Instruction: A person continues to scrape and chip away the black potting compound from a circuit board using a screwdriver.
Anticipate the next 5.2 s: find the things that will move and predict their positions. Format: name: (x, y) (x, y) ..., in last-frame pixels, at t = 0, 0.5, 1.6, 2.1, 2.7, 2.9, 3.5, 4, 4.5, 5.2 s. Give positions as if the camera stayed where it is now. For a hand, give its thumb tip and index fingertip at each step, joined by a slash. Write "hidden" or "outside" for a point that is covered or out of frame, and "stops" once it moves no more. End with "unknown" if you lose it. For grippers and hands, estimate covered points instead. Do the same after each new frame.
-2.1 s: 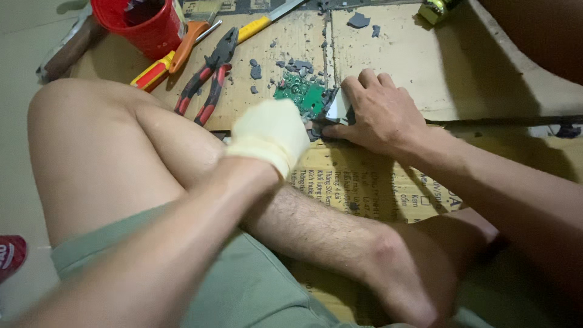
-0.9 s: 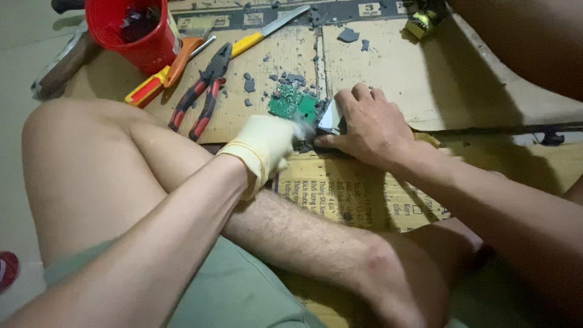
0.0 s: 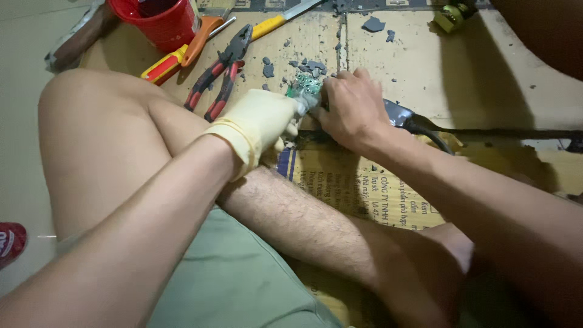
green circuit board in black potted casing: (319, 95) (344, 109) stops
screwdriver with taped amber handle: (303, 103) (308, 97) (299, 110) (289, 108) (292, 117) (292, 110) (314, 94) (314, 104) (299, 93) (311, 117)
left hand: (302, 103)/(304, 116) (313, 96)/(311, 117) (308, 107)/(294, 126) (282, 75)/(291, 100) (287, 77)/(291, 105) (280, 74)/(293, 108) (313, 104)/(297, 120) (318, 111)/(305, 121) (297, 99)/(303, 103) (300, 125)/(303, 133)
right hand: (315, 107)/(329, 104) (336, 76)/(329, 81) (393, 6)/(374, 8) (316, 99)/(304, 107) (301, 99)/(292, 115) (301, 93)/(295, 108) (331, 76)/(321, 86) (309, 85)/(286, 106) (332, 60)/(330, 77) (340, 133)/(357, 95)

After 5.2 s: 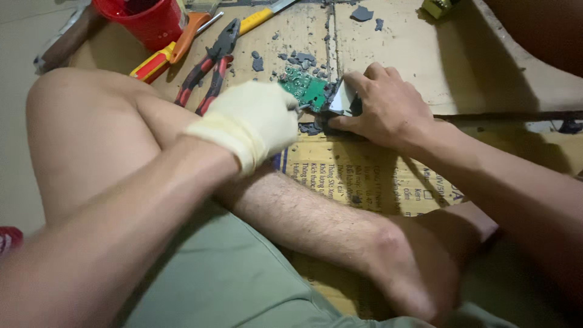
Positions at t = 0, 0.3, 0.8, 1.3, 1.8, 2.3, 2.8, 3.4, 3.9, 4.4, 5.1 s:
green circuit board in black potted casing: (335, 97) (337, 99) (338, 95) (334, 96) (348, 76) (352, 78) (352, 77) (351, 75) (352, 75) (355, 76) (349, 87)
screwdriver with taped amber handle: (300, 108) (296, 111) (306, 104) (291, 105) (280, 102) (315, 87) hidden hidden hidden hidden (311, 90)
left hand: (288, 116)/(293, 125) (288, 121)/(283, 130) (298, 115)/(297, 122) (288, 107)/(295, 110) (273, 100)/(284, 103) (316, 89)/(307, 95) (337, 95)/(335, 81) (313, 90)/(310, 95) (313, 94)/(308, 97) (324, 101)/(311, 91) (312, 86)/(308, 97)
right hand: (330, 123)/(346, 85) (333, 123)/(349, 85) (332, 120)/(350, 84) (333, 125)/(344, 82) (333, 105)/(366, 74) (332, 111)/(373, 72) (331, 106)/(370, 73) (335, 110)/(371, 71) (338, 109)/(370, 70) (340, 108)/(371, 67) (338, 117)/(362, 87)

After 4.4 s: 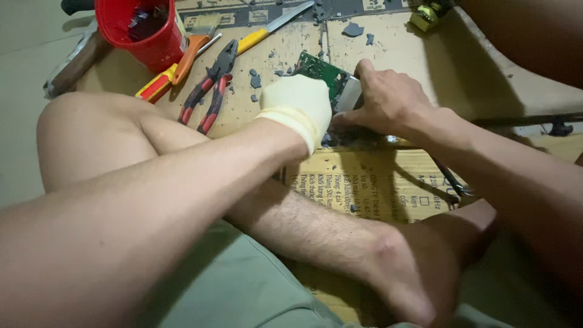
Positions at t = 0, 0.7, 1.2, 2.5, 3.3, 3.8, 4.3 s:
green circuit board in black potted casing: (346, 89) (341, 100) (338, 102) (355, 73) (327, 115) stops
screwdriver with taped amber handle: hidden (305, 104) (295, 120) (297, 100) (290, 110) (305, 103) (303, 107)
left hand: (318, 114)/(306, 105) (305, 101)/(302, 111) (292, 123)/(289, 125) (291, 104)/(283, 123) (281, 109)/(276, 130) (282, 122)/(281, 122) (292, 108)/(296, 115)
right hand: (334, 120)/(361, 80) (332, 128)/(354, 99) (330, 129)/(351, 95) (346, 77)/(371, 83) (320, 114)/(352, 119) stops

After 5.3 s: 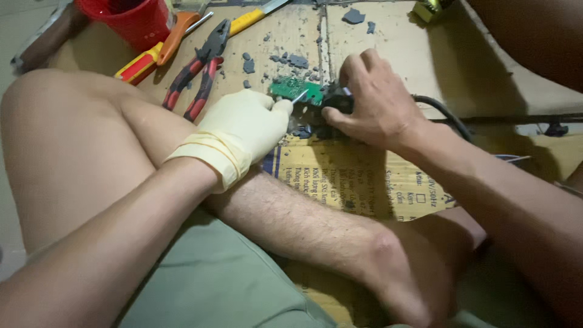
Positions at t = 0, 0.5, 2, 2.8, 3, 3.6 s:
green circuit board in black potted casing: (330, 97) (330, 101) (331, 100) (339, 99) (343, 88) (345, 85)
screwdriver with taped amber handle: (292, 102) (298, 120) (307, 138) (264, 138) stops
red and black pliers: (202, 64) (202, 64) (202, 64) (217, 60) (220, 58) (276, 87)
left hand: (287, 102)/(277, 127) (290, 117)/(277, 133) (301, 136)/(308, 132) (222, 93)/(194, 85) (218, 84)/(196, 56) (261, 106)/(248, 76)
right hand: (327, 112)/(348, 84) (328, 126)/(343, 82) (320, 119)/(343, 88) (334, 118)/(354, 94) (337, 115)/(354, 77) (330, 105)/(359, 79)

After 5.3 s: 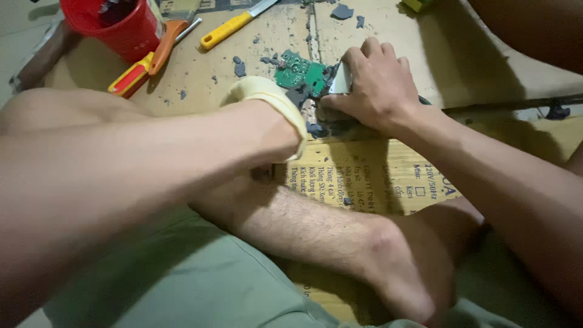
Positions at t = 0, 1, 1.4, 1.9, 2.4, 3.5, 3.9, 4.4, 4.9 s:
green circuit board in black potted casing: (333, 79) (335, 78) (316, 86) (316, 86) (316, 86) (323, 76) (322, 80) (326, 83) (326, 85)
red and black pliers: (293, 97) (284, 116) (288, 128) (293, 137) (267, 101) (247, 78) (264, 101) (227, 65) (245, 81)
left hand: (269, 150)/(259, 146) (300, 107)/(289, 104) (303, 137)/(304, 140) (307, 141)/(313, 159) (283, 90)/(288, 91) (252, 94)/(233, 100) (250, 117)/(237, 89) (232, 85)/(215, 87) (259, 97)/(217, 80)
right hand: (320, 102)/(349, 64) (321, 99)/(351, 64) (324, 61)/(323, 55) (326, 80)/(324, 89) (312, 75)/(311, 81) (336, 116)/(352, 76) (339, 113)/(339, 67) (336, 114)/(342, 64) (332, 115)/(343, 65)

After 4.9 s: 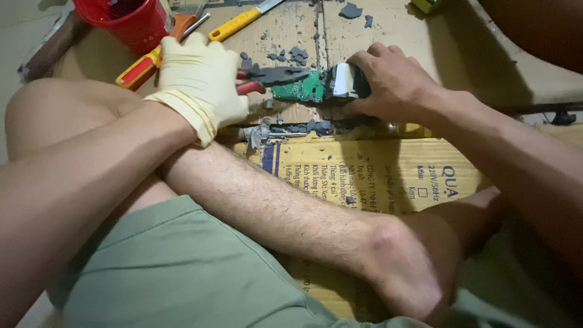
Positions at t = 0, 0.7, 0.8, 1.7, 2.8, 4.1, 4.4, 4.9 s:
green circuit board in black potted casing: (335, 84) (340, 78) (340, 78) (343, 77) (336, 81) (339, 77) (340, 75) (346, 72)
red and black pliers: (253, 77) (263, 89) (265, 88) (297, 80) (203, 81) (272, 74) (266, 70) (278, 80)
left hand: (266, 94)/(225, 76) (249, 99)/(235, 62) (251, 94)/(236, 61) (260, 37)/(250, 32) (255, 87)/(255, 86) (262, 94)/(248, 62) (256, 99)/(243, 56) (240, 73)/(229, 70)
right hand: (338, 115)/(351, 65) (343, 107)/(348, 71) (342, 105)/(345, 66) (339, 108)/(350, 79) (329, 107)/(351, 92) (327, 108)/(340, 80) (327, 107)/(348, 88) (329, 103)/(351, 88)

